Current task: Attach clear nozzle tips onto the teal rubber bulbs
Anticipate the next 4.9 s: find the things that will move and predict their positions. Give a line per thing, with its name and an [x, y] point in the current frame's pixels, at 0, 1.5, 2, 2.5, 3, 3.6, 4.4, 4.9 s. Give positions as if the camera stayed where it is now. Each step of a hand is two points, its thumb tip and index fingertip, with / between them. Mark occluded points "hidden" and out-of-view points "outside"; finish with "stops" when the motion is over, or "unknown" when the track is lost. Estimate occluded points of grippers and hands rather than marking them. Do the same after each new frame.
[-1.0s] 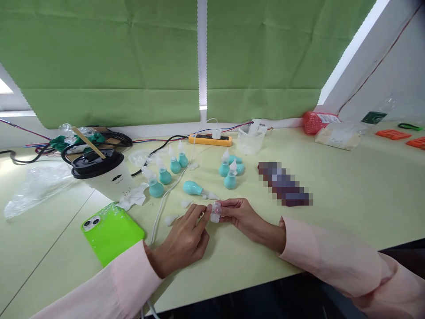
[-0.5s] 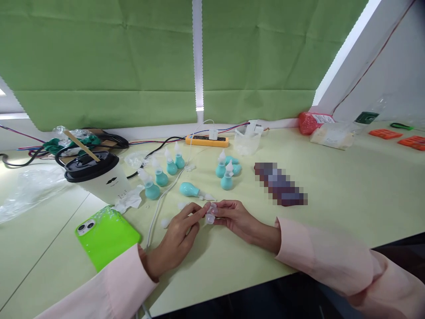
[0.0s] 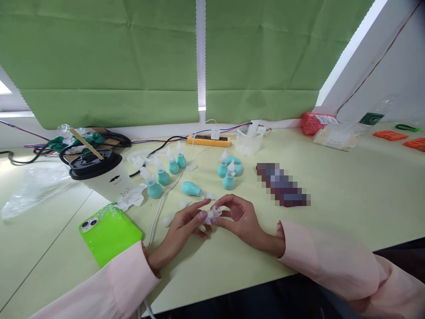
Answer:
teal rubber bulb: [238, 168] [238, 168] [238, 168] [238, 168] [247, 155] [224, 221] [226, 215] [226, 216]
clear plastic nozzle collar: [212, 214] [213, 244] [211, 237] [205, 221] [201, 217] [204, 210] [204, 213] [205, 215]
left hand: [208, 213]/[211, 199] [213, 247]/[222, 245] [214, 245]/[222, 236] [206, 210]/[211, 227] [204, 209]/[207, 223] [199, 204]/[202, 198] [205, 213]/[204, 212] [207, 216]/[205, 212]
right hand: [214, 222]/[217, 209] [188, 215]/[181, 203] [188, 209]/[184, 199] [241, 148]/[234, 140] [250, 163]/[247, 153] [229, 232]/[224, 212] [229, 224]/[220, 207] [230, 228]/[218, 208]

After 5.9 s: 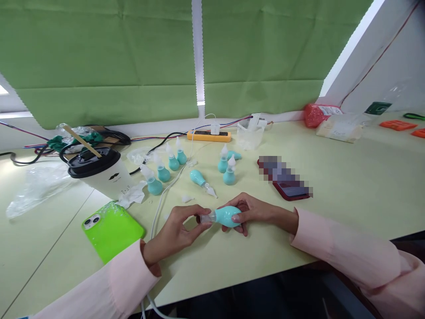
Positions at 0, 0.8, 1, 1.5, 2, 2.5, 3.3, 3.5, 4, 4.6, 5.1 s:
teal rubber bulb: [228, 216] [234, 206] [235, 208] [233, 203] [233, 206] [233, 207] [239, 204] [240, 208] [241, 214] [242, 215] [240, 212]
clear plastic nozzle collar: [208, 217] [219, 198] [225, 195] [230, 189] [231, 193] [231, 193] [220, 199] [222, 205] [221, 209] stops
translucent pointed nozzle tip: [187, 198] [187, 198] [187, 198] [187, 198] [187, 198] [187, 198] [208, 197] [209, 203] [208, 206] [211, 212] [210, 207]
teal bulb with clear nozzle: [199, 179] [199, 179] [199, 179] [199, 179] [199, 179] [207, 175] stops
left hand: [210, 226]/[212, 215] [184, 192]/[188, 189] [188, 199]/[190, 191] [188, 188]/[189, 188] [185, 170]/[189, 169] [194, 171]/[196, 171] [213, 201]/[215, 193] [212, 206]/[215, 200] [213, 207]/[217, 200] [215, 216]/[220, 206] [215, 211]/[219, 203]
right hand: [234, 222]/[216, 216] [229, 207]/[226, 201] [230, 209]/[230, 198] [231, 203]/[231, 192] [231, 207]/[228, 196] [231, 205]/[229, 197] [229, 209]/[225, 199] [229, 214]/[224, 202] [230, 219]/[223, 207] [229, 224]/[225, 211] [226, 219]/[223, 216]

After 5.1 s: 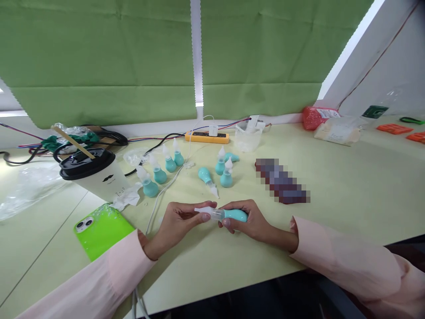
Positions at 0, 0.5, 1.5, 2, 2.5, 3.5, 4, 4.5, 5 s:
teal rubber bulb: [236, 216] [236, 226] [165, 191] stops
teal rubber bulb: [232, 157] [232, 157] [232, 157] [232, 157] [232, 157] [232, 157] [236, 148] [241, 137] [246, 126]
clear plastic nozzle collar: [218, 214] [221, 222] [162, 179] stops
translucent pointed nozzle tip: [205, 211] [207, 219] [161, 172] stops
translucent pointed nozzle tip: [163, 221] [163, 221] [163, 221] [163, 221] [185, 217] [225, 209] [222, 223] [221, 227] [224, 206]
left hand: [210, 215]/[215, 207] [215, 229]/[223, 217] [166, 174]/[168, 174] [169, 178]/[168, 179] [171, 216]/[167, 215] [199, 174]/[204, 168] [242, 147]/[248, 144] [236, 159]/[240, 153] [246, 132]/[253, 118]
right hand: [221, 224]/[218, 220] [226, 229]/[218, 232] [222, 216]/[215, 214] [221, 216]/[216, 216] [221, 219]/[217, 218] [220, 210]/[219, 209] [217, 230]/[220, 233] [217, 232]/[221, 234] [219, 210]/[219, 204]

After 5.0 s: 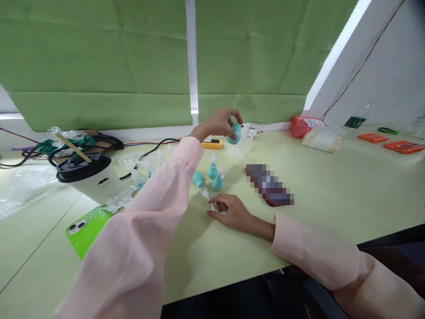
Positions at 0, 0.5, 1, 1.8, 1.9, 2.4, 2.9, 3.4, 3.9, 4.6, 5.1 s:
teal rubber bulb: [234, 134] [213, 207] [218, 208] [223, 196] [224, 197] [220, 196] stops
clear plastic nozzle collar: [183, 169] [183, 169] [185, 174] [188, 183] [186, 183] [195, 216] [197, 217] [195, 217] [197, 220] stops
left hand: [235, 140]/[241, 127] [209, 196]/[204, 192] [187, 183]/[189, 169] [182, 188]/[188, 179] [182, 189]/[188, 178] [197, 217]/[199, 206] [196, 220]/[200, 208] [196, 218]/[197, 212] [198, 220]/[197, 216] [200, 225]/[199, 216] [199, 226]/[199, 215]
right hand: [210, 212]/[211, 207] [208, 220]/[207, 194] [219, 216]/[214, 202] [220, 198]/[221, 190] [221, 197]/[222, 187] [200, 222]/[194, 215] [203, 219]/[198, 214] [203, 220]/[195, 213] [202, 226]/[195, 218] [200, 224]/[197, 216] [200, 223]/[198, 215]

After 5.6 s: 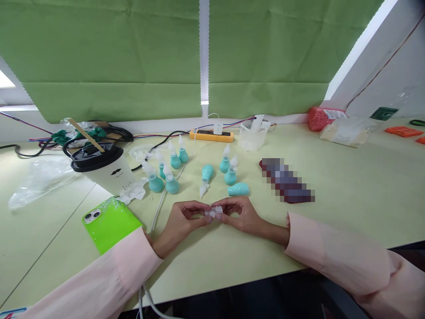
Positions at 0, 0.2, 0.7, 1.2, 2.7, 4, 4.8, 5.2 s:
teal rubber bulb: [239, 190] [239, 190] [239, 190] [238, 190] [226, 203] [226, 205] [226, 206] [226, 209]
clear plastic nozzle collar: [214, 213] [214, 213] [208, 209] [205, 206] [204, 205] [204, 207] [205, 210] [207, 214]
left hand: [214, 218]/[212, 209] [215, 219]/[212, 210] [210, 212]/[206, 205] [209, 211]/[206, 199] [208, 209]/[205, 199] [209, 208]/[212, 207] [210, 218]/[213, 207] [211, 223]/[215, 209]
right hand: [215, 218]/[210, 210] [214, 219]/[210, 211] [219, 215]/[214, 200] [237, 195]/[233, 187] [232, 214]/[227, 192] [232, 215]/[225, 194] [231, 204]/[221, 197] [230, 199]/[222, 206]

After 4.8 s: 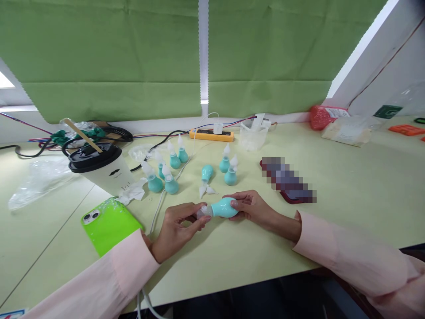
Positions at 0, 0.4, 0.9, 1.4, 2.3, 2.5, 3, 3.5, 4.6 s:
teal rubber bulb: [225, 207] [226, 210] [226, 213] [212, 205] [193, 214] [194, 216] [196, 221] [195, 223] [196, 227]
clear plastic nozzle collar: [205, 211] [207, 215] [207, 218] [194, 207] [204, 205] [206, 208] [212, 215] [211, 216] [213, 219]
translucent pointed nozzle tip: [211, 190] [211, 190] [211, 190] [211, 190] [222, 197] [221, 196] [225, 206] [223, 212] [222, 215]
left hand: [210, 220]/[212, 208] [210, 224]/[215, 210] [209, 226]/[214, 213] [201, 211]/[200, 203] [204, 210]/[204, 199] [206, 214]/[207, 203] [212, 221]/[214, 213] [213, 221]/[216, 216] [213, 225]/[220, 216]
right hand: [231, 204]/[221, 197] [229, 200]/[222, 207] [229, 196]/[223, 218] [227, 209]/[223, 198] [222, 201]/[216, 194] [221, 200]/[217, 192] [222, 216]/[217, 203] [224, 219]/[215, 210] [224, 220]/[217, 216]

